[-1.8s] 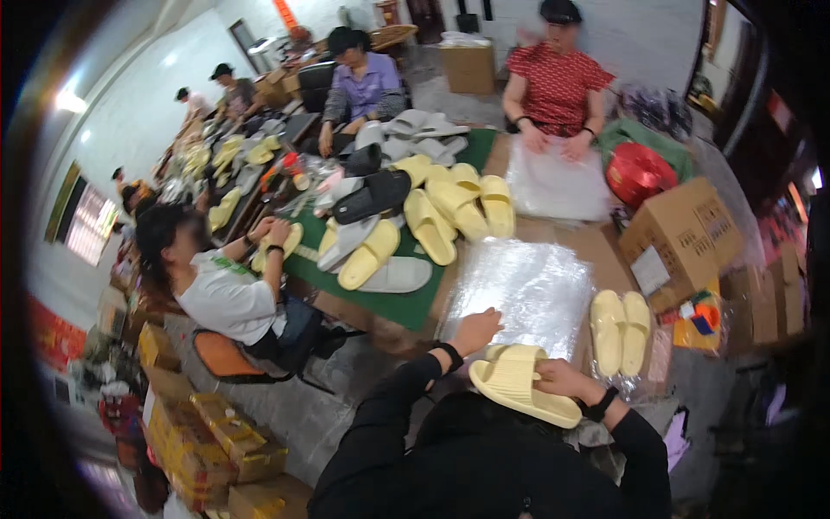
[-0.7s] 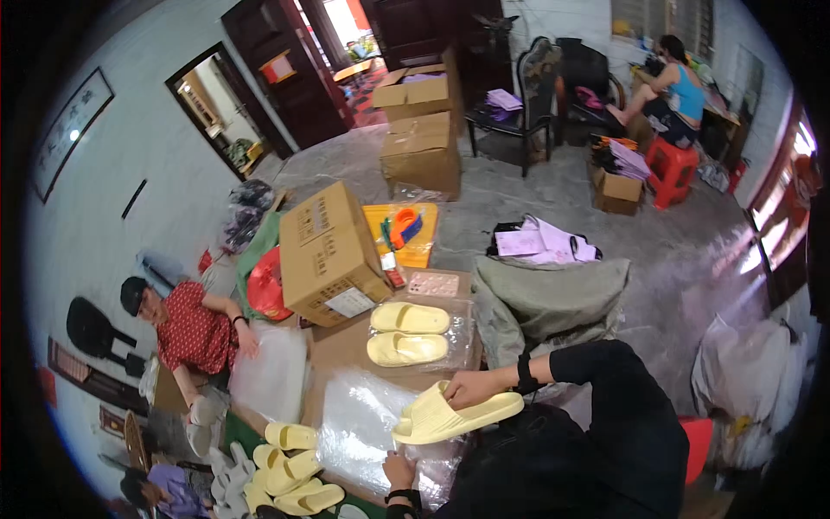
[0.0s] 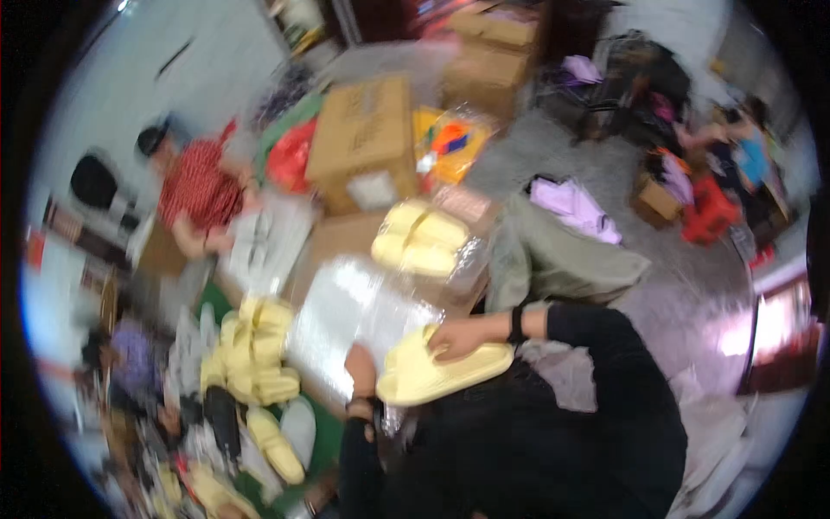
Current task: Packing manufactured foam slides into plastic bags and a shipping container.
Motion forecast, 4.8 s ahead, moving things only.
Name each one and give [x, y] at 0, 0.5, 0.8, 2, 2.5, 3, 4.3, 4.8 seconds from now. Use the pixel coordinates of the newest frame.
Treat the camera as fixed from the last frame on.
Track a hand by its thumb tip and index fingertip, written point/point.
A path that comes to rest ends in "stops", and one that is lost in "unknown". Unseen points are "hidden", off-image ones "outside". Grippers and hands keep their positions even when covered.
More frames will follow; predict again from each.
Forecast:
pair of yellow foam slides: [434, 366] [427, 367] [422, 350] [380, 322] [345, 278] [382, 237] stops
clear plastic bag: [357, 331] [352, 338] [348, 338] [372, 329] [343, 273] [389, 238] stops
pair of yellow foam slides: hidden [243, 420] [243, 420] [243, 420] [243, 420] [243, 420] [240, 400] [279, 349]
left hand: [364, 346]/[365, 349] [360, 361]/[358, 357] [363, 367]/[359, 363] [353, 336]/[350, 331] [369, 341]/[343, 332] [406, 379]/[394, 372] [260, 403]/[263, 409] [339, 375]/[330, 367]
right hand: [439, 361]/[431, 356] [432, 366]/[422, 359] [424, 351]/[418, 344] [397, 349]/[373, 336] [360, 238]/[360, 232] [401, 302]/[384, 274] [407, 371]/[399, 365] [312, 354]/[296, 325]

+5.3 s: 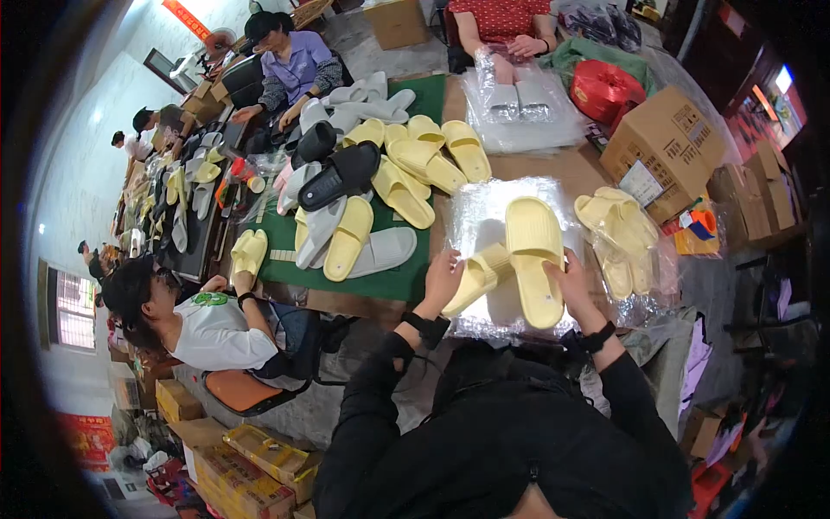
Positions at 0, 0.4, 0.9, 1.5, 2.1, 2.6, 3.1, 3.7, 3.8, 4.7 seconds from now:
pair of yellow foam slides: [516, 263] [542, 267] [544, 267] [540, 260] [570, 288] [553, 316] [574, 302] [579, 298] [582, 296] [554, 243]
clear plastic bag: [499, 234] [499, 234] [499, 234] [499, 234] [499, 234] [499, 234] [504, 238] [504, 249] [507, 249] [523, 245]
left hand: [461, 263]/[457, 256] [508, 338]/[518, 318] [509, 331]/[520, 317] [518, 323]/[522, 312] [518, 303]/[527, 287] [519, 279]/[530, 258] [525, 274]/[541, 250] [527, 274]/[533, 248] [534, 277]/[545, 253] [551, 304]/[567, 284]
right hand: [549, 263]/[554, 250] [566, 271]/[575, 259] [559, 282]/[574, 259] [525, 271]/[527, 250] [566, 264]/[560, 259] [582, 312]/[572, 312] [589, 295]/[583, 295] [574, 281]/[570, 279] [574, 280]/[571, 279] [565, 254]/[560, 236]

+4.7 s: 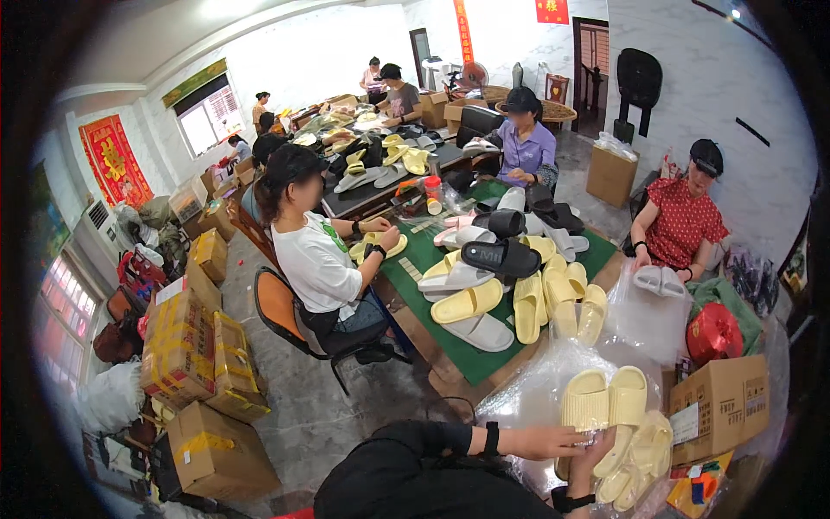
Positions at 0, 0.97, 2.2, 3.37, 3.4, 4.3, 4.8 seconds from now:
pair of yellow foam slides: [602, 409] [587, 410] [559, 398] [590, 380] [596, 381] [652, 399] [652, 399]
clear plastic bag: [577, 402] [571, 406] [556, 403] [596, 382] [603, 382] [652, 408] [652, 408]
left hand: [562, 452]/[585, 446] [570, 399]/[573, 400] [553, 432]/[558, 435] [537, 434]/[538, 429] [532, 435]/[532, 427] [530, 386]/[534, 375] [483, 319]/[473, 300]
right hand: [597, 430]/[604, 417] [571, 426]/[596, 410] [578, 439]/[602, 406] [635, 402]/[636, 393] [646, 397]/[647, 389] [538, 438]/[542, 433] [520, 443]/[530, 430]

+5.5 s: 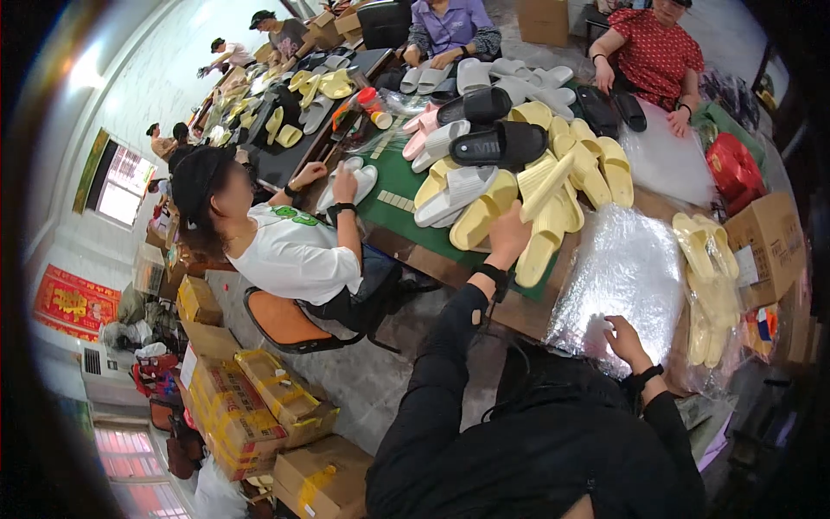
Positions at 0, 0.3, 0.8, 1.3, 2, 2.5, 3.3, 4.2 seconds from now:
pair of yellow foam slides: [545, 197] [647, 200] [746, 286] [721, 324] [667, 332] [693, 344] [698, 348] [674, 325]
left hand: [529, 221]/[520, 210] [615, 226]/[605, 207] [667, 276]/[684, 290] [673, 331]/[680, 353] [606, 337]/[611, 346] [614, 334]/[619, 312] [571, 289]/[566, 256] [582, 344]/[589, 325]
right hand: [607, 332]/[607, 319] [617, 295]/[634, 269] [655, 307]/[656, 296] [711, 308]/[704, 295] [627, 348]/[632, 333] [650, 356]/[648, 351] [661, 358]/[661, 353] [632, 314]/[634, 302]

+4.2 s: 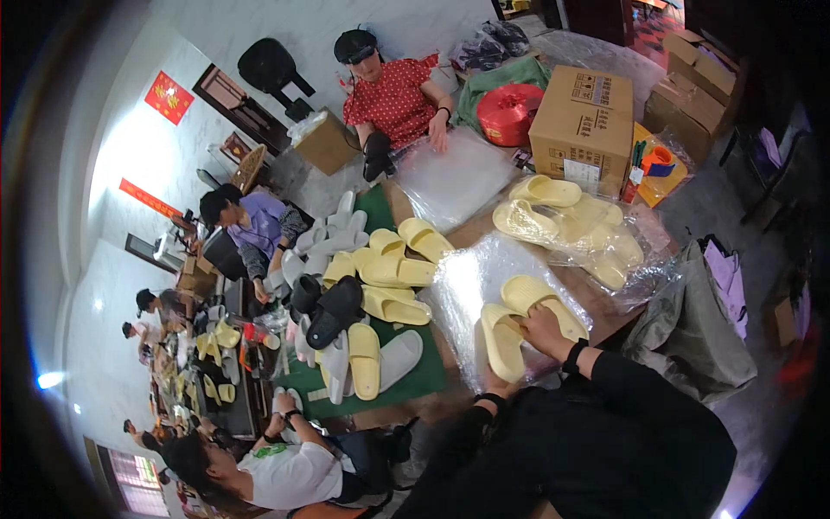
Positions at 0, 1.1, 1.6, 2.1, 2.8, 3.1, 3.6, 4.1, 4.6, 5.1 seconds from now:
pair of yellow foam slides: [525, 324] [525, 317] [586, 326] [590, 322] [592, 351] [587, 361] [578, 336] [563, 337] [570, 340] [627, 420]
clear plastic bag: [493, 296] [493, 296] [500, 309] [508, 306] [507, 308] [510, 308] [501, 310] [497, 332] [561, 384] [631, 426]
left hand: [525, 369]/[519, 351] [522, 379]/[516, 353] [524, 355]/[520, 348] [525, 356]/[520, 353] [533, 351]/[531, 346] [536, 349]/[538, 350] [533, 348]/[533, 339] [534, 374]/[541, 364] [590, 404]/[600, 401] [651, 449]/[656, 450]
right hand: [521, 326]/[513, 318] [524, 337]/[522, 320] [602, 309]/[592, 316] [601, 304]/[592, 314] [602, 331]/[595, 338] [595, 344]/[588, 351] [581, 343]/[586, 344] [558, 353]/[558, 350] [568, 383]/[558, 363] [634, 465]/[671, 423]

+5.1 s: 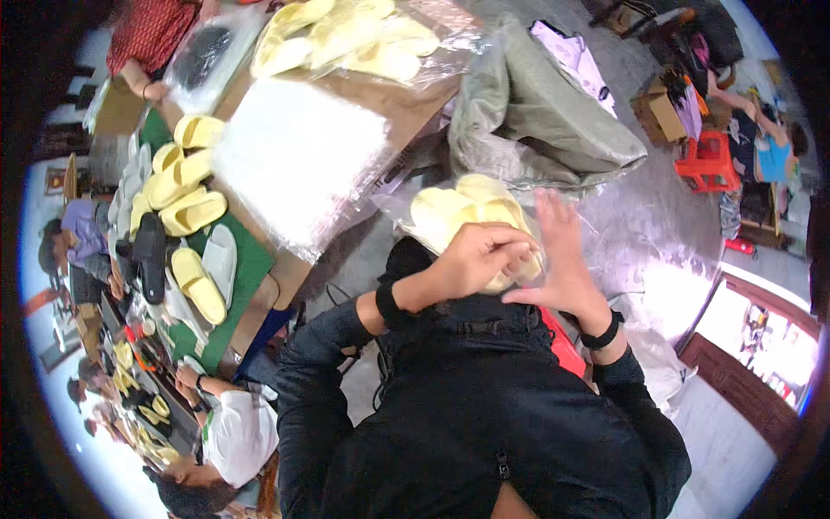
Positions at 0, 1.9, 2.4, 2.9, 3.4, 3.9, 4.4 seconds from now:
pair of yellow foam slides: [469, 218] outside outside [262, 19] [304, 29] [298, 34] [298, 34]
clear plastic bag: [464, 223] outside outside [269, 13] [315, 29] [304, 35] [304, 35]
left hand: [522, 248]/[532, 248] [324, 203]/[315, 188] [307, 214]/[291, 191] [321, 213]/[305, 198] [323, 209]/[309, 197] [261, 157]/[251, 147] [191, 161]/[190, 155]
right hand: [511, 275]/[537, 206] outside outside outside [367, 2]/outside [297, 189]/[281, 175] [258, 238]/[265, 235]

